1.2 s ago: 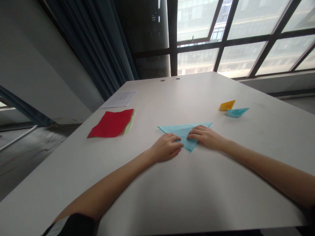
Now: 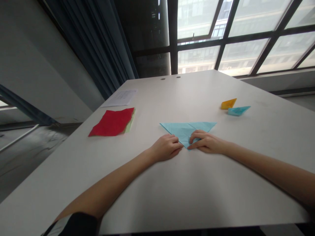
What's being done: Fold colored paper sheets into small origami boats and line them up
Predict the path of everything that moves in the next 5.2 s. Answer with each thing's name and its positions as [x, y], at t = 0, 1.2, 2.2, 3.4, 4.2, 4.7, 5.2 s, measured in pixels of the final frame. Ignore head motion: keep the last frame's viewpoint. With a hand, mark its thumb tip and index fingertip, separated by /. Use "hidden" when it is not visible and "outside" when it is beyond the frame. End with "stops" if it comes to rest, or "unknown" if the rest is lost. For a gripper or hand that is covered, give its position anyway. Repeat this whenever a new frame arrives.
left hand: [181, 149]/[182, 148] [183, 148]/[186, 138] [169, 132]/[166, 126] [179, 136]/[171, 124] [179, 137]/[171, 125] unknown
right hand: [195, 146]/[189, 150] [195, 147]/[188, 150] [196, 148]/[188, 151] [189, 144]/[186, 126] [201, 141]/[204, 122] [207, 138]/[215, 120] [206, 140]/[197, 122]

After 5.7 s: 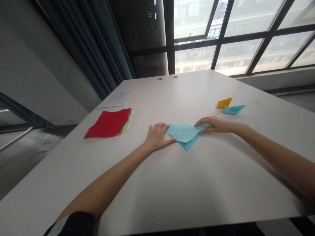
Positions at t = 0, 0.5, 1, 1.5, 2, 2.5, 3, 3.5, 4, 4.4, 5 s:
light blue paper sheet: [187, 134] [186, 129] [186, 130] [186, 128] [185, 130] [184, 130] [186, 131] [186, 132] [182, 126] stops
left hand: [177, 141]/[170, 126] [173, 135]/[166, 122] [167, 131]/[165, 127] [171, 134]/[164, 124] [165, 132]/[167, 123] [163, 130]/[163, 129] [159, 130]/[164, 130] [172, 138]/[176, 135] [181, 149]/[180, 140] stops
right hand: [201, 133]/[195, 128] [199, 120]/[199, 123] [201, 124]/[197, 114] [199, 133]/[200, 128] [198, 130]/[198, 123] [201, 127]/[198, 117] [199, 122]/[194, 114] [194, 130]/[189, 131] [191, 138]/[187, 138] [192, 140]/[187, 143] [194, 142]/[188, 145]

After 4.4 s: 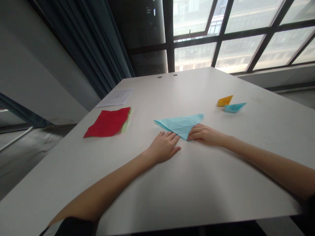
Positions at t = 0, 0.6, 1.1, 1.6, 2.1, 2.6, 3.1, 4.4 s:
left hand: [181, 148]/[180, 138] [181, 148]/[180, 139] [181, 147]/[181, 134] [173, 138]/[164, 127] [165, 130]/[156, 121] [171, 134]/[170, 125] [170, 134]/[165, 124] [161, 123]/[161, 130]
right hand: [192, 139]/[187, 142] [194, 141]/[189, 144] [195, 141]/[188, 145] [195, 142]/[188, 145] [195, 142]/[188, 145] [184, 137]/[181, 137] [184, 134]/[180, 120] [200, 122]/[194, 116]

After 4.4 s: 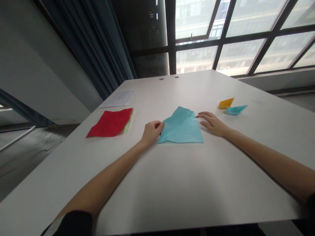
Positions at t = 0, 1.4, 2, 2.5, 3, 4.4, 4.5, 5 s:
left hand: [164, 123]/[163, 130] [164, 123]/[164, 119] [165, 124]/[163, 118] [165, 125]/[166, 119] [166, 123]/[165, 119] [154, 116]/[157, 117] [157, 118]/[157, 117] [165, 123]/[164, 118]
right hand: [201, 123]/[195, 117] [195, 119]/[191, 114] [191, 121]/[189, 117] [191, 121]/[188, 116] [190, 121]/[188, 119] [201, 112]/[195, 112] [202, 111]/[195, 113] [192, 120]/[190, 115]

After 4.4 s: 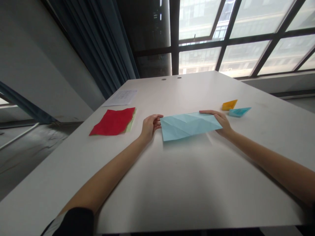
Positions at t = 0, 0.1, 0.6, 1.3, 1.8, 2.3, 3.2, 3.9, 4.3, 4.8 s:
light blue paper sheet: [188, 125] [188, 126] [184, 129] [185, 129] [184, 127] [184, 129] [183, 128] [183, 131] [187, 152] [185, 137]
left hand: [160, 117]/[163, 117] [163, 119]/[163, 117] [171, 123]/[169, 118] [173, 124]/[171, 120] [173, 124]/[172, 118] [174, 124]/[173, 119] [175, 123]/[173, 119] [174, 123]/[172, 121] [164, 115]/[171, 125] [170, 123]/[167, 116]
right hand: [208, 113]/[201, 113] [209, 113]/[201, 114] [199, 122]/[196, 116] [197, 121]/[195, 118] [198, 121]/[195, 114] [194, 122]/[192, 117] [192, 123]/[191, 119] [193, 122]/[192, 120] [197, 131]/[193, 127] [211, 108]/[195, 110]

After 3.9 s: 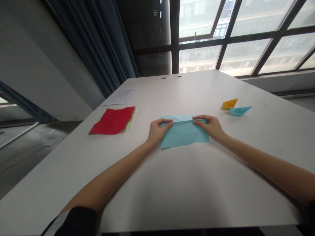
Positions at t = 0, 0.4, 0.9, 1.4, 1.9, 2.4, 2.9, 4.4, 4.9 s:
light blue paper sheet: [184, 131] [187, 153] [185, 137] [183, 124] [183, 129] [183, 131] [183, 134] [188, 123] [186, 125]
left hand: [174, 123]/[172, 121] [163, 115]/[171, 125] [170, 123]/[167, 116] [167, 120]/[166, 116] [170, 123]/[168, 119] [168, 122]/[168, 120] [173, 126]/[174, 126] [172, 118]/[162, 111] [181, 125]/[173, 119]
right hand: [193, 122]/[193, 119] [198, 131]/[194, 127] [212, 108]/[196, 110] [199, 120]/[195, 115] [197, 121]/[196, 118] [197, 121]/[196, 119] [195, 121]/[194, 120] [200, 117]/[199, 117] [198, 121]/[195, 118]

